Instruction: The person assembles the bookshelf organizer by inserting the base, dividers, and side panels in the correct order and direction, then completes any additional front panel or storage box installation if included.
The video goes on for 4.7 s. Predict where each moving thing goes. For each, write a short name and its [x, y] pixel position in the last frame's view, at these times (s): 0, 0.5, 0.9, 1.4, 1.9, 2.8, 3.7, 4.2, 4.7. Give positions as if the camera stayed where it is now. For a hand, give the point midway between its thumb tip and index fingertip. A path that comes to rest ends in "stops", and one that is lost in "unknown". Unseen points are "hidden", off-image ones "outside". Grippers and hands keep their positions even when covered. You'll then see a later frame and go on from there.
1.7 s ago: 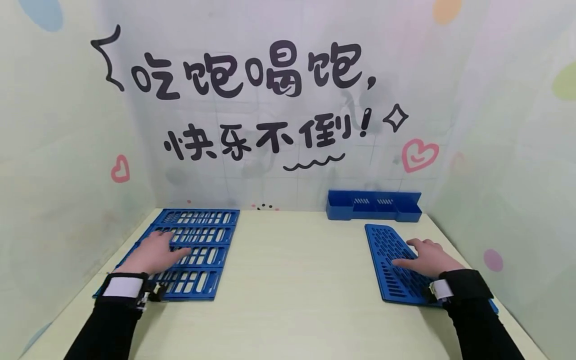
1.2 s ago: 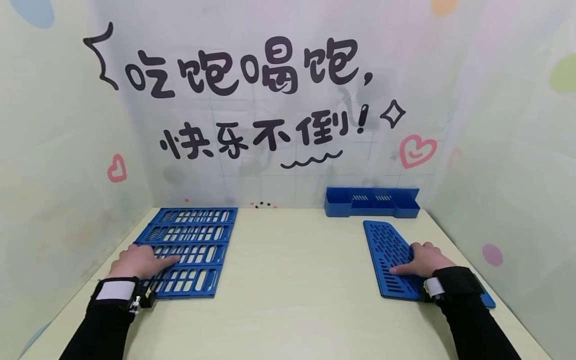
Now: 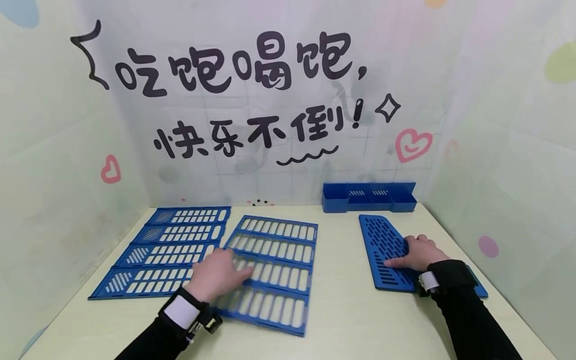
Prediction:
blue slotted base panel: [268, 267] [282, 268] [285, 270] [289, 272] [288, 272] stops
blue L-shaped perforated divider: [400, 257] [399, 256] [400, 255] [402, 245] [362, 199] [350, 199] [335, 199] stops
left hand: [238, 270] [257, 279] [261, 287] [259, 285] [261, 288] [255, 284] unknown
right hand: [389, 251] [398, 260] [400, 264] [403, 247] [367, 204] [358, 206] [342, 207] stops

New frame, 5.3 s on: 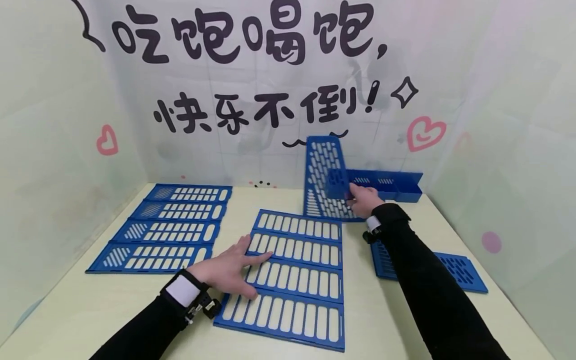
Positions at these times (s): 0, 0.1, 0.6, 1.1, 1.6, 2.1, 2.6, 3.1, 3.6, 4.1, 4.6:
blue slotted base panel: [291, 267] [293, 263] [292, 259] stops
blue L-shaped perforated divider: [333, 190] [321, 189] [309, 187] [289, 185] [281, 186] stops
right hand: [337, 198] [328, 198] [314, 194] [294, 193] [287, 193] [292, 193] [320, 192] [322, 189] [385, 220] [395, 250] [396, 250]

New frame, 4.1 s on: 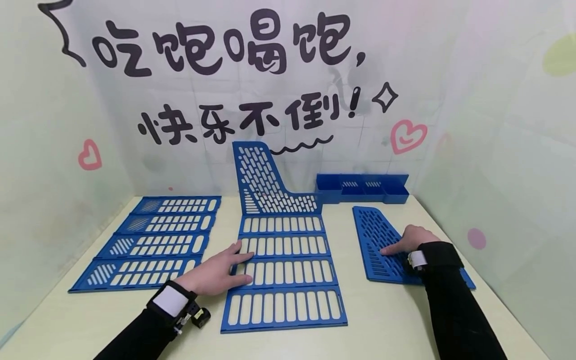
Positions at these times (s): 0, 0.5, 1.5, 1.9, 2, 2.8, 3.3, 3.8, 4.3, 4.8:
blue L-shaped perforated divider: [393, 252] [395, 251] [395, 247] [396, 238] [398, 238] [356, 199] [354, 204] stops
right hand: [385, 251] [385, 251] [388, 240] [389, 235] [390, 234] [357, 195] [356, 203] [355, 216] [361, 210] [362, 213]

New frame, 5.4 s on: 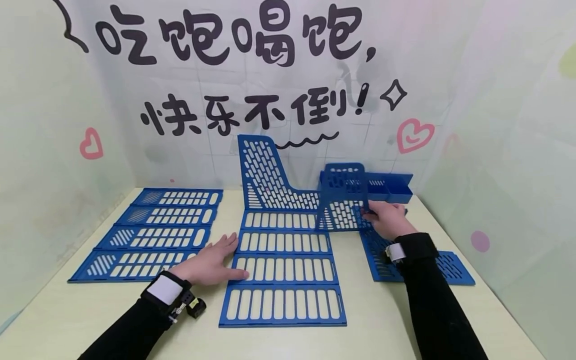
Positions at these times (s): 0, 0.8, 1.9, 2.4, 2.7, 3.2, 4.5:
blue L-shaped perforated divider: [349, 207] [342, 207] [277, 208] [266, 203] stops
right hand: [355, 214] [347, 216] [290, 212] [276, 206] [274, 208] [314, 217] [385, 233]

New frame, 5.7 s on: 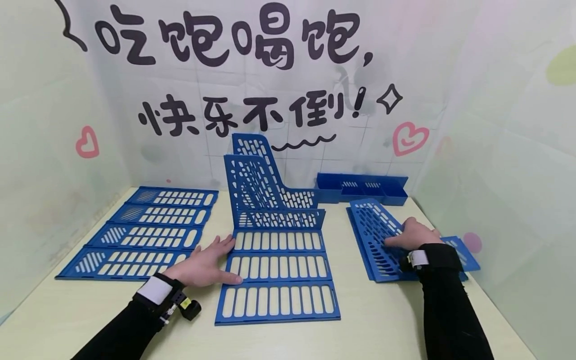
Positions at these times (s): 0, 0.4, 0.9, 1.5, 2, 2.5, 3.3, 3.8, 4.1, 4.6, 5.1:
blue L-shaped perforated divider: [396, 241] [375, 222] [358, 221] [355, 224] [333, 230] [302, 226] [256, 227] [257, 223] [259, 217] stops
blue L-shaped perforated divider: hidden [389, 253] [389, 253] [389, 253] [389, 253] [389, 253] [389, 253] [389, 253] [389, 253] [393, 248] [398, 239]
left hand: [232, 257] [226, 262] [226, 262] [225, 265] [225, 266] [225, 266] [227, 260] [229, 261] [230, 260] [229, 257] [227, 256]
right hand: [386, 237] [368, 216] [352, 215] [355, 237] [334, 239] [302, 241] [267, 240] [278, 223] [356, 225] [389, 254] [388, 239]

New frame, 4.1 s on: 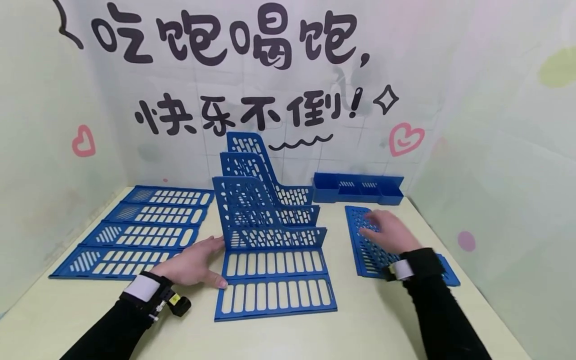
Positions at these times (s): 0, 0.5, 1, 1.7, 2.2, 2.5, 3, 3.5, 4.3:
blue L-shaped perforated divider: [383, 249] [388, 247] [392, 238] [374, 237] [370, 241] [371, 243] [341, 248] [300, 246] [248, 246]
right hand: [352, 224] [385, 253] [384, 239] [365, 248] [362, 254] [362, 256] [332, 261] [296, 261] [252, 261]

